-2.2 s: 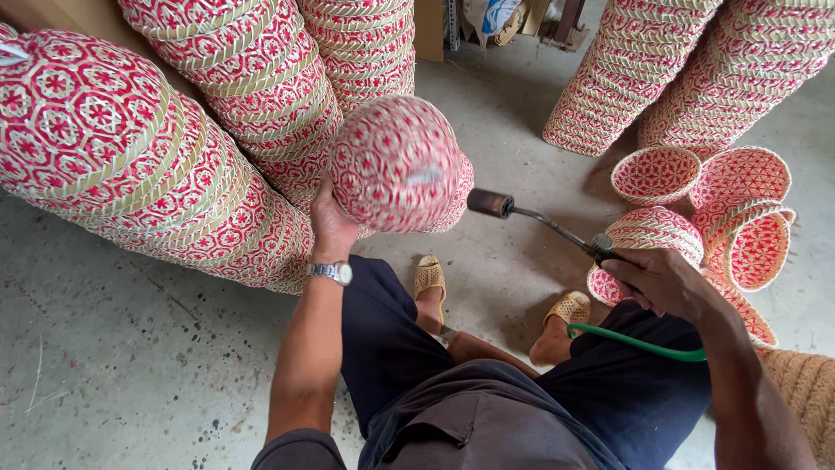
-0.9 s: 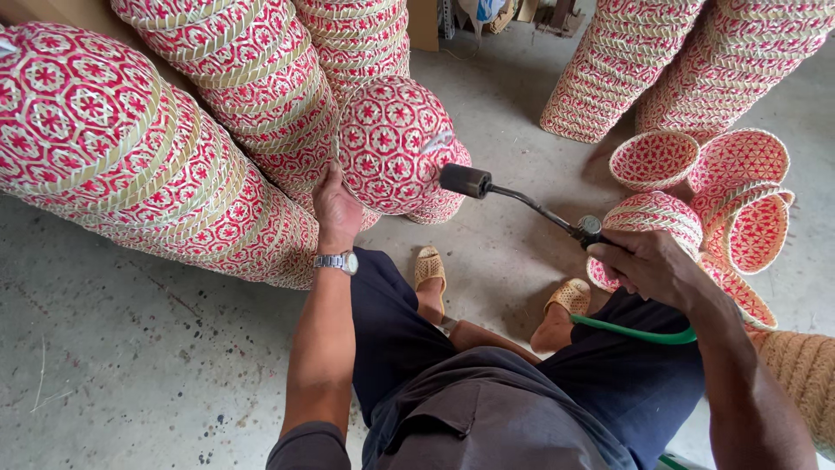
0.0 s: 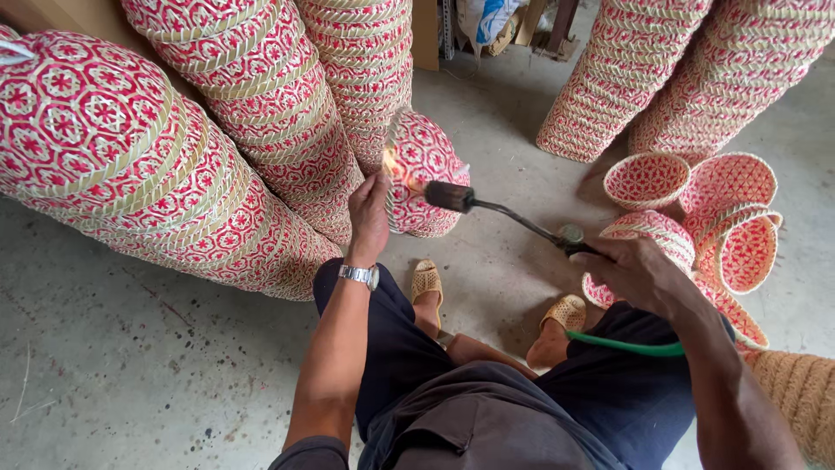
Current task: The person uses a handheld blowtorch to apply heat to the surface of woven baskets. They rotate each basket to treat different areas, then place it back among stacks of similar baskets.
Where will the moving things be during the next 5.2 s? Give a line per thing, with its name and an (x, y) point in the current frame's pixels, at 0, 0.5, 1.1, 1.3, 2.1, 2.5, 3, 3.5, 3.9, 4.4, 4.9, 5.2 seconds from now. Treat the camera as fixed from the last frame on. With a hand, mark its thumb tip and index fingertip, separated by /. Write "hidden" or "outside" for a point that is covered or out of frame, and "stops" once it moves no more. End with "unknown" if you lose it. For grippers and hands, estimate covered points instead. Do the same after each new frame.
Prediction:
gas blowtorch with green hose: (532, 226) (554, 206) (557, 200) (512, 188) (594, 167) (506, 225) (509, 197) (504, 184) (575, 163) (571, 160) (504, 224) (488, 223)
red patterned woven basket with loop: (415, 163) (392, 144) (414, 166) (452, 179) (518, 234) (482, 201) (445, 184) (431, 177) (459, 189) (499, 232) (466, 200) (450, 209)
left hand: (383, 175)/(394, 175) (407, 211)/(415, 198) (420, 240)/(427, 226) (452, 256)/(459, 240) (453, 239)/(436, 222) (433, 233)/(435, 220) (420, 234)/(418, 217) (416, 231)/(400, 208) (468, 252)/(463, 232) (454, 258)/(457, 238) (437, 240)/(432, 226) (423, 239)/(408, 210)
right hand: (582, 257)/(582, 254) (600, 247)/(607, 251) (590, 243)/(597, 244) (551, 230)/(560, 225) (581, 227)/(595, 231) (546, 270)/(546, 254) (541, 247)/(551, 235) (534, 233)/(546, 232) (541, 222)/(561, 237) (564, 222)/(577, 229) (534, 272)/(540, 261) (530, 269)/(538, 255)

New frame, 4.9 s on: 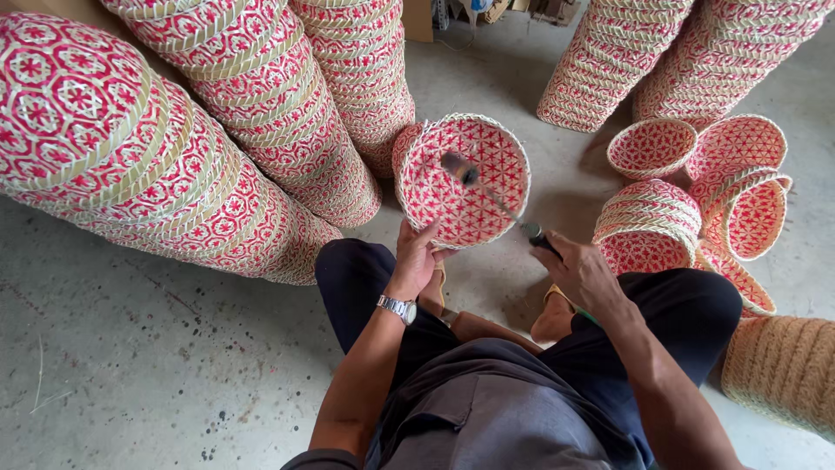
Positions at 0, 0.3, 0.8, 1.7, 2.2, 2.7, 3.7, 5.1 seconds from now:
gas blowtorch with green hose: (502, 205) (486, 205) (540, 195) (519, 207) (515, 188) (547, 210) (568, 200) (568, 215)
red patterned woven basket with loop: (463, 180) (446, 190) (434, 179) (419, 143) (435, 154) (408, 139) (417, 168) (425, 187)
left hand: (434, 223)/(428, 208) (419, 223)/(403, 193) (406, 220)/(394, 198) (407, 197)/(384, 176) (425, 209)/(404, 191) (398, 193)/(385, 178) (367, 165)/(364, 179) (384, 150)/(389, 127)
right hand: (534, 254)/(541, 241) (530, 251)/(538, 237) (570, 242)/(574, 232) (554, 261)/(555, 251) (539, 233)/(549, 226) (577, 262)/(578, 250) (600, 242)/(609, 271) (615, 257)/(619, 286)

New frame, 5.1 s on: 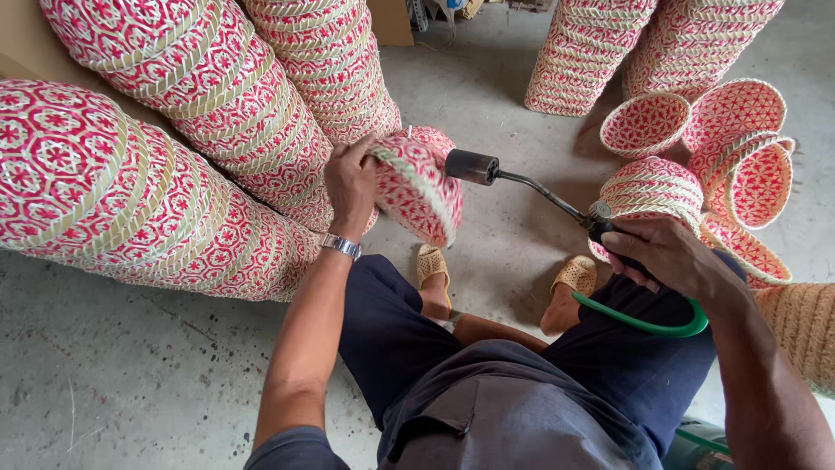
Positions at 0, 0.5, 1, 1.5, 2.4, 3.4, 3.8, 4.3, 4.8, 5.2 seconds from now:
gas blowtorch with green hose: (555, 198) (522, 196) (538, 181) (544, 184) (558, 98) (549, 104) (550, 102) (554, 102) (534, 100) (537, 98)
red patterned woven basket with loop: (414, 187) (413, 193) (395, 191) (384, 175) (396, 160) (407, 145) (409, 150) (396, 167) (419, 164) (424, 142)
knee-high stack of woven baskets: (433, 146) (433, 146) (433, 146) (433, 146) (433, 146) (426, 105) (427, 133) (400, 165) (407, 172) (408, 159)
left hand: (368, 155)/(370, 132) (393, 189)/(376, 161) (336, 194)/(344, 186) (333, 203)/(338, 188) (362, 184)/(363, 178) (411, 152)/(390, 122) (428, 180)/(417, 140) (351, 192)/(352, 206) (412, 199)/(396, 215) (464, 162)/(454, 124)
right hand: (606, 236)/(614, 265) (569, 224)/(575, 247) (586, 208)/(591, 233) (585, 218)/(578, 226) (579, 138)/(575, 151) (568, 139)/(568, 158) (566, 136)/(567, 153) (567, 140)/(569, 153) (551, 138)/(552, 148) (549, 135)/(553, 145)

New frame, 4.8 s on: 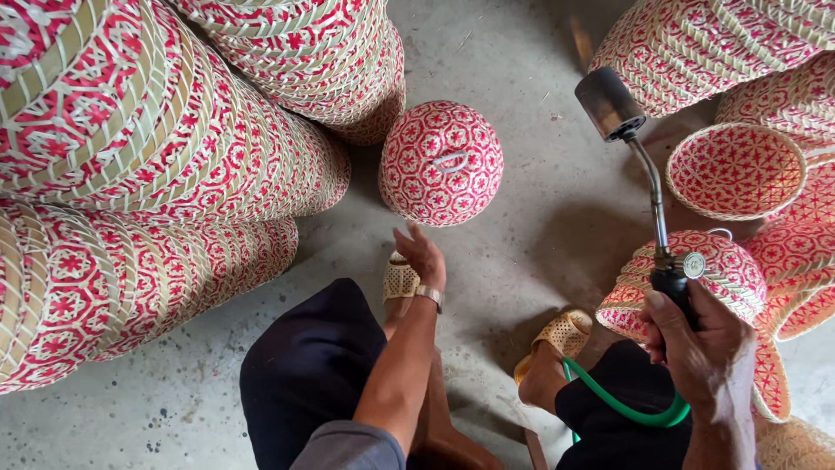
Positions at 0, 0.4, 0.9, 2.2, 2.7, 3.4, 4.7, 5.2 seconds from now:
gas blowtorch with green hose: (656, 209) (665, 218) (685, 222) (699, 230) (699, 227) (749, 247) (773, 275) (693, 266)
red patterned woven basket with loop: (442, 162) (457, 143) (426, 159) (393, 160) (385, 177) (374, 169) stops
red patterned woven basket with loop: (626, 320) (626, 320) (626, 320) (626, 320) (626, 320) (658, 327) (501, 230) (537, 272)
small nested bunch of woven baskets: (691, 281) (691, 281) (691, 281) (691, 281) (691, 281) (703, 290) (554, 268) (614, 319)
knee-high stack of woven baskets: (424, 170) (427, 163) (424, 177) (394, 181) (392, 195) (390, 205) stops
left hand: (420, 218)/(395, 218) (505, 197)/(510, 133) (443, 204)/(471, 143) (426, 188)/(426, 124) (411, 189)/(390, 125) (633, 319)/(628, 324) (548, 241)/(531, 249) (592, 340)/(587, 346)
right hand: (655, 294)/(647, 301) (655, 299)/(651, 303) (668, 307)/(668, 304) (677, 306)/(676, 309) (674, 306)/(676, 318) (715, 340)/(742, 312) (734, 354)/(744, 346) (618, 312)/(657, 332)

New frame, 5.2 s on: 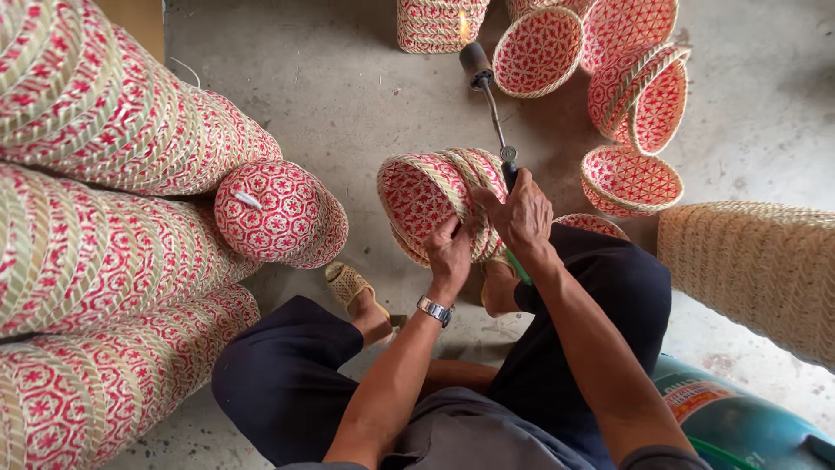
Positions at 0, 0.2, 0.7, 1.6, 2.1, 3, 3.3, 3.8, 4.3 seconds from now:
gas blowtorch with green hose: (497, 124) (505, 140) (492, 152) (472, 240) (468, 248) (471, 222) (474, 240) (462, 254) (461, 230)
red patterned woven basket with loop: (424, 202) (416, 243) (297, 305) (191, 290) (175, 274) (199, 372) (187, 396) (212, 326) (227, 313)
small nested bunch of woven baskets: (475, 196) (478, 209) (437, 239) stops
left hand: (469, 221)/(473, 228) (469, 228)/(462, 245) (303, 225)/(322, 231) (130, 263)/(151, 229) (152, 262)/(162, 225) (153, 237)/(174, 257) (167, 248)/(187, 262) (162, 256)/(179, 245) (180, 256)/(195, 245)
right hand: (473, 189)/(514, 186) (480, 202)/(516, 199) (530, 219)/(539, 240) (533, 286)/(546, 288) (529, 305)/(541, 308) (539, 272)/(559, 286) (534, 287)/(550, 289) (528, 297)/(543, 296) (513, 271)/(537, 274)

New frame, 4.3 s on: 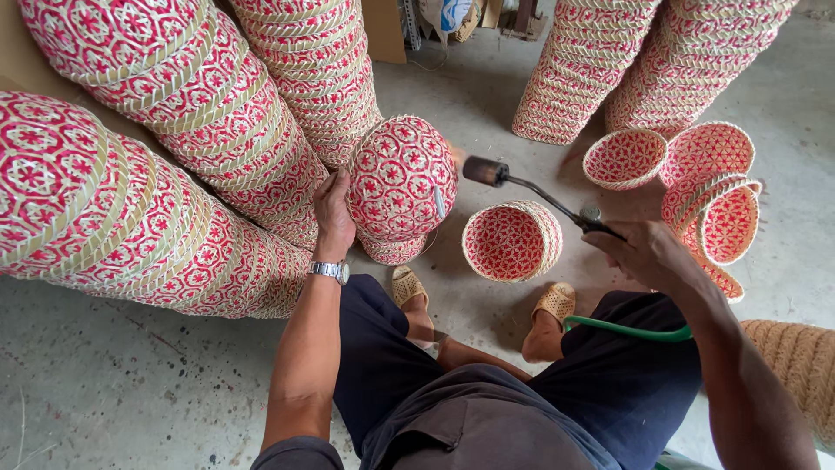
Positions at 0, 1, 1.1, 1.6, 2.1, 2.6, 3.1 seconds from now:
gas blowtorch with green hose: (555, 204) (545, 216) (535, 229) (563, 209) (532, 209) (522, 237) (530, 211)
red patterned woven basket with loop: (402, 178) (410, 160) (409, 161) (399, 162) (409, 169) (393, 152) (423, 158)
left hand: (342, 172)/(350, 173) (369, 171)/(378, 153) (376, 172)/(384, 156) (366, 168)/(373, 152) (364, 170)/(369, 154) (350, 160)/(359, 142) (391, 171)/(404, 168)
right hand: (589, 239)/(605, 254) (579, 266)/(580, 262) (573, 270)/(578, 266) (599, 261)/(603, 261) (560, 256)/(572, 256) (566, 284)/(569, 277) (579, 256)/(583, 253)

